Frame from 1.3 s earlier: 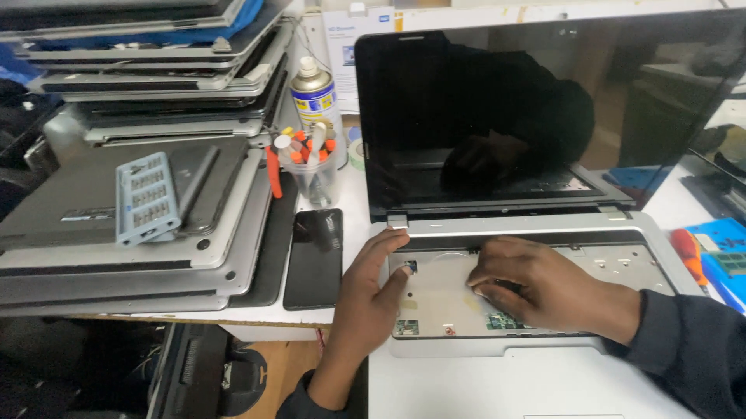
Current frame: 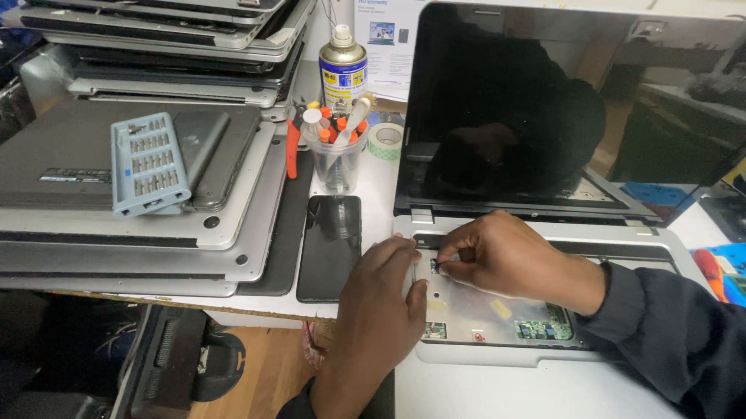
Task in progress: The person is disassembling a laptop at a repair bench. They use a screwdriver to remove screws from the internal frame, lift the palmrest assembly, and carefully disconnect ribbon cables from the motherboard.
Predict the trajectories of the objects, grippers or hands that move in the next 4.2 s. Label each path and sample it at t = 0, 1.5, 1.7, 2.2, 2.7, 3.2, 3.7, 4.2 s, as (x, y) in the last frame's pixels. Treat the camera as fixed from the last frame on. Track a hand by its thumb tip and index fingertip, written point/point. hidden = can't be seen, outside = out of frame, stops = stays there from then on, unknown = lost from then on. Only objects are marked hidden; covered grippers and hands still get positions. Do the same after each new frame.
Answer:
left hand: (420, 282)/(419, 253) (430, 271)/(432, 267) (432, 268)/(435, 268) (429, 265)/(433, 269) (428, 264)/(434, 267) (418, 285)/(427, 261) (426, 285)/(432, 272) (426, 287)/(439, 271)

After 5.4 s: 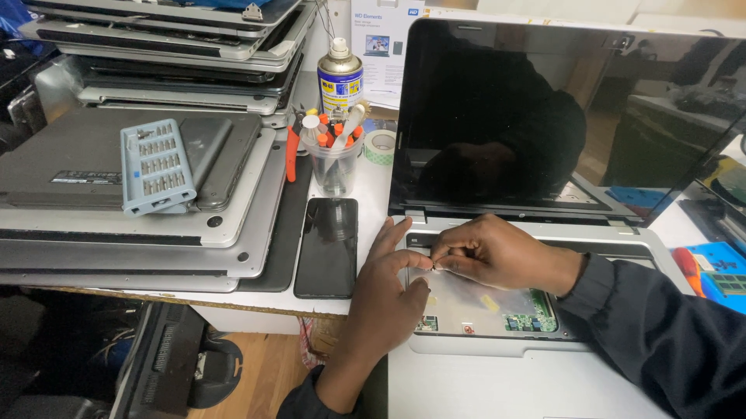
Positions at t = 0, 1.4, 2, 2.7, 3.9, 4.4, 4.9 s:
left hand: (416, 283)/(435, 275) (429, 280)/(441, 274) (429, 279)/(439, 271) (429, 278)/(436, 269) (426, 265)/(428, 269) (423, 263)/(430, 262) (416, 277)/(424, 265)
right hand: (438, 266)/(433, 266) (447, 270)/(443, 267) (447, 269)/(440, 266) (444, 269)/(433, 260) (450, 265)/(449, 263) (445, 263)/(444, 264) (438, 264)/(438, 264)

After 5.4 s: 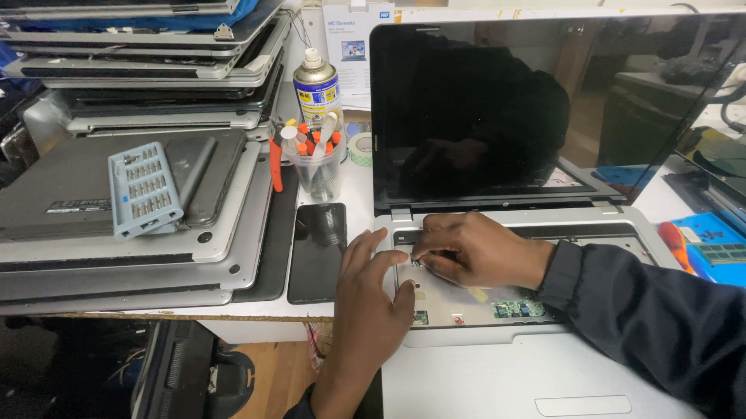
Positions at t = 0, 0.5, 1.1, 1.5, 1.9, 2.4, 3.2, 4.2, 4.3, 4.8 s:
right hand: (425, 264)/(413, 260) (435, 272)/(415, 261) (431, 264)/(416, 262) (422, 262)/(416, 259) (419, 254)/(421, 258) (421, 260)/(426, 265) (419, 260)/(424, 264) (420, 261)/(429, 265) stops

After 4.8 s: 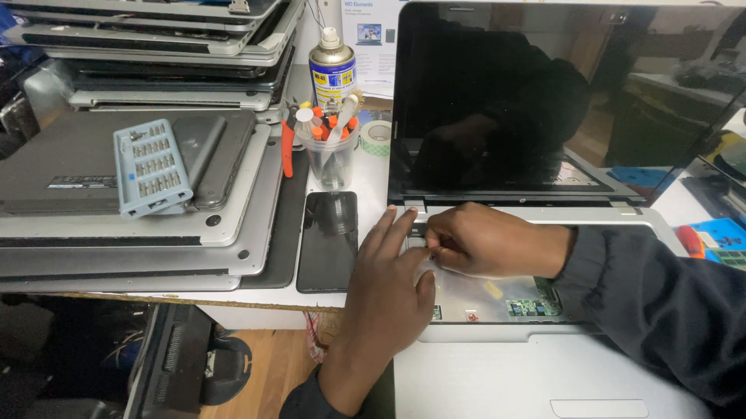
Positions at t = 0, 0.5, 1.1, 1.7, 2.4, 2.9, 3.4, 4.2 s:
left hand: (427, 271)/(433, 255) (429, 271)/(423, 247) (425, 257)/(427, 253) (427, 252)/(435, 245) (425, 244)/(431, 250) (424, 252)/(433, 248) (413, 257)/(423, 248) (416, 260)/(430, 258)
right hand: (436, 257)/(446, 256) (439, 254)/(442, 255) (445, 254)/(447, 255) (452, 251)/(448, 248) (444, 250)/(449, 251) (446, 251)/(448, 252) (440, 246)/(441, 254) (439, 254)/(443, 253)

